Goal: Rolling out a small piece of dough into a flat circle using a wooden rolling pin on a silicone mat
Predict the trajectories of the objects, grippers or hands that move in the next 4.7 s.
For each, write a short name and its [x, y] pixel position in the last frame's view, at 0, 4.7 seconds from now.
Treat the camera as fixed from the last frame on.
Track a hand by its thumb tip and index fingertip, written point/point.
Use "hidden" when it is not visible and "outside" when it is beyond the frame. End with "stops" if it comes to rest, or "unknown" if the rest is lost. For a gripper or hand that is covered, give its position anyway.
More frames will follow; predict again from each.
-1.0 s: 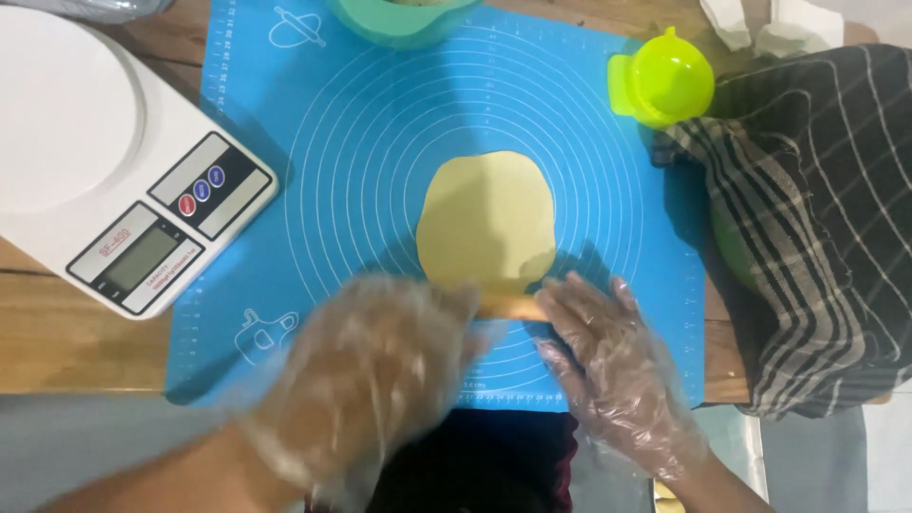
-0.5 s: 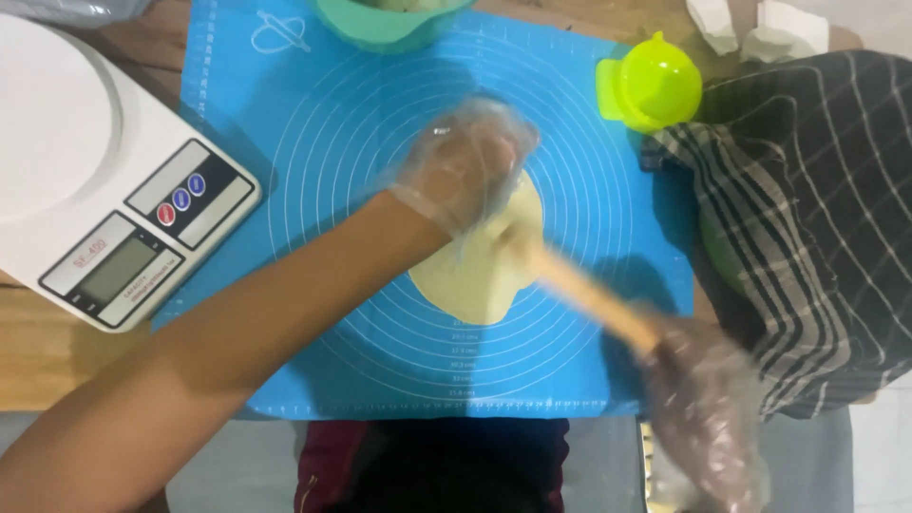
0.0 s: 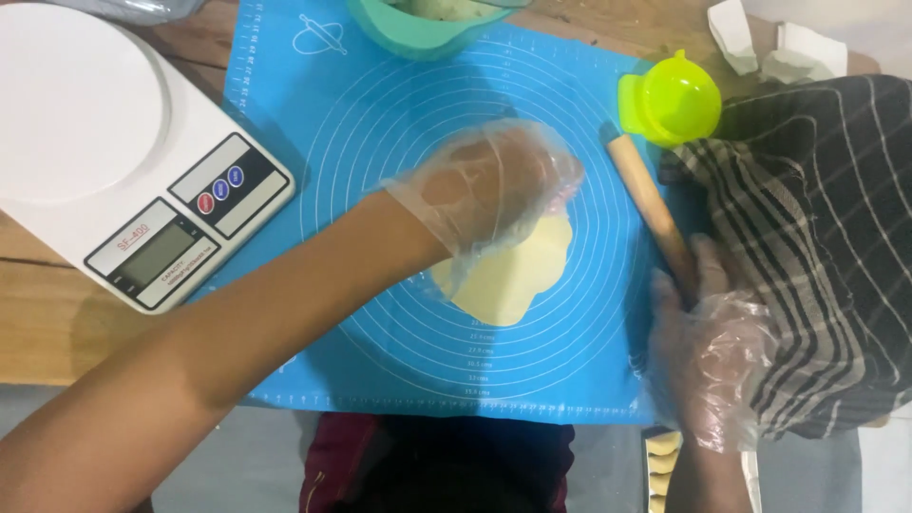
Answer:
wooden rolling pin: [660, 222] [528, 207]
left hand: [524, 165]/[522, 156] [540, 145]/[552, 78]
right hand: [658, 278]/[696, 242] [566, 180]/[574, 114]

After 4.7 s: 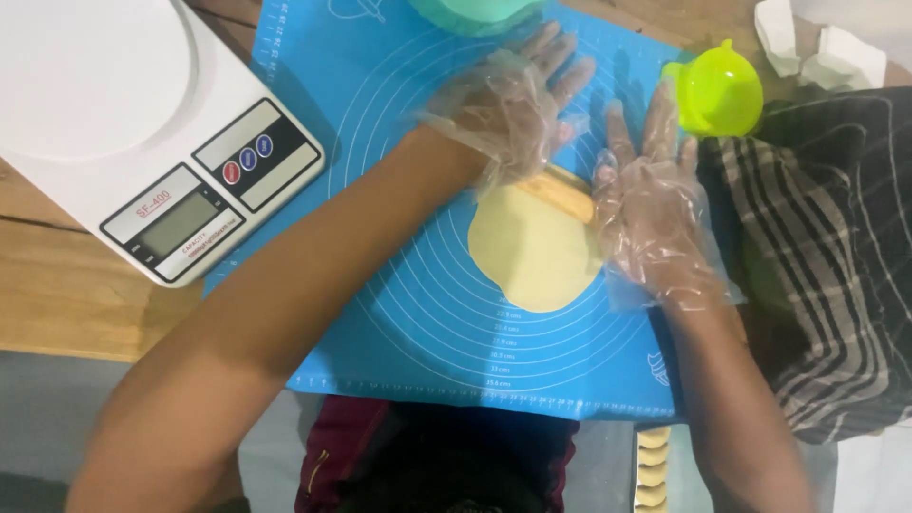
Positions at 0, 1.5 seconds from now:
wooden rolling pin: [556, 191] [542, 286]
left hand: [573, 128]/[592, 58] [473, 249]/[483, 188]
right hand: [603, 166]/[617, 96] [525, 337]/[545, 258]

